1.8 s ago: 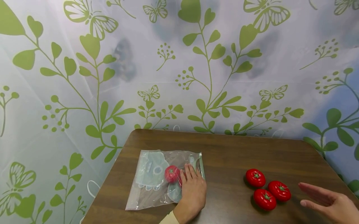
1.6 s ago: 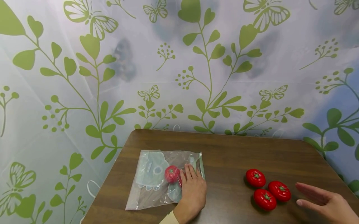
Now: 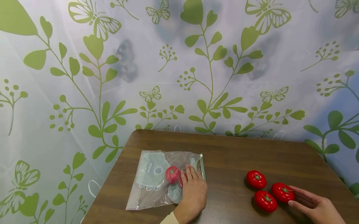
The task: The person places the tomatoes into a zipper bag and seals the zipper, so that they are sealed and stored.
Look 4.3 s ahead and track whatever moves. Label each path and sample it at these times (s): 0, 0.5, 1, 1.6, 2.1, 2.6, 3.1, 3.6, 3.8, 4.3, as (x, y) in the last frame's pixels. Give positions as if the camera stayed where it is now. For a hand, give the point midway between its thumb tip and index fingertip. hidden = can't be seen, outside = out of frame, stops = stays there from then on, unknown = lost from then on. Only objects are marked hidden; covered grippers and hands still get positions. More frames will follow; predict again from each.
red tomato: (283, 193) (289, 190) (278, 185) (246, 177) (228, 176) (214, 179) (207, 183) (205, 182) (204, 181) hidden
right hand: (292, 193) (298, 192) (288, 186) (254, 179) (236, 176) (221, 179) (212, 182) (210, 183) (206, 183) (205, 184)

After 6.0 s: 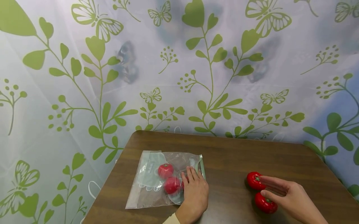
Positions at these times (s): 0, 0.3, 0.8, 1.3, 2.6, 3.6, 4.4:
red tomato: (265, 203) (265, 203) (265, 203) (265, 203) (266, 203) (255, 194) (225, 183)
right hand: (264, 186) (278, 191) (296, 199) (292, 203) (274, 203) (263, 194) (230, 182)

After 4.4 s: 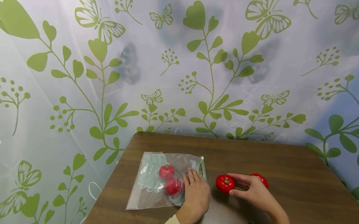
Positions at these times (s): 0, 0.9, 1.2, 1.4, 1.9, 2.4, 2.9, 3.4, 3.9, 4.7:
red tomato: (225, 184) (210, 185) (207, 184) hidden hidden hidden hidden hidden hidden hidden
right hand: (232, 184) (213, 185) (208, 185) (205, 185) (206, 186) (208, 186) (231, 182) (261, 183) (287, 188) (277, 187)

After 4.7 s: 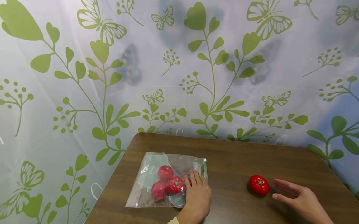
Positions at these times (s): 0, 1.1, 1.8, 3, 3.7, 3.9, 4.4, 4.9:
red tomato: (259, 185) (257, 184) (234, 177) (203, 174) (197, 173) (191, 175) (187, 175) (187, 175)
left hand: (206, 185) (206, 183) (207, 185) (207, 182) (208, 183) (208, 181) (208, 180) (218, 183)
right hand: (277, 188) (265, 185) (241, 178) (207, 176) (207, 176) (203, 178) (202, 178) (220, 178)

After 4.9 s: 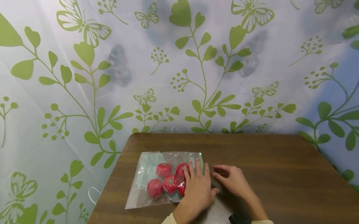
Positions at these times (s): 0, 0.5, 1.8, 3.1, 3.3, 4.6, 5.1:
clear plastic zipper bag: (167, 179) (168, 177) (172, 180) (205, 183) stops
red tomato: (171, 184) (171, 184) (172, 184) (212, 188) stops
red tomato: (183, 190) (183, 190) (188, 188) (221, 177) (221, 177) (219, 174) (219, 173)
red tomato: (183, 171) (183, 171) (184, 171) (206, 171) stops
red tomato: (164, 170) hidden hidden (193, 181) stops
red tomato: (155, 188) hidden (157, 193) (203, 207) stops
left hand: (214, 176) (193, 154) (192, 153) (196, 144) (196, 144) (198, 142) (196, 140)
right hand: (215, 172) (219, 195) (203, 205) (247, 164) (241, 155) (207, 146) (223, 155)

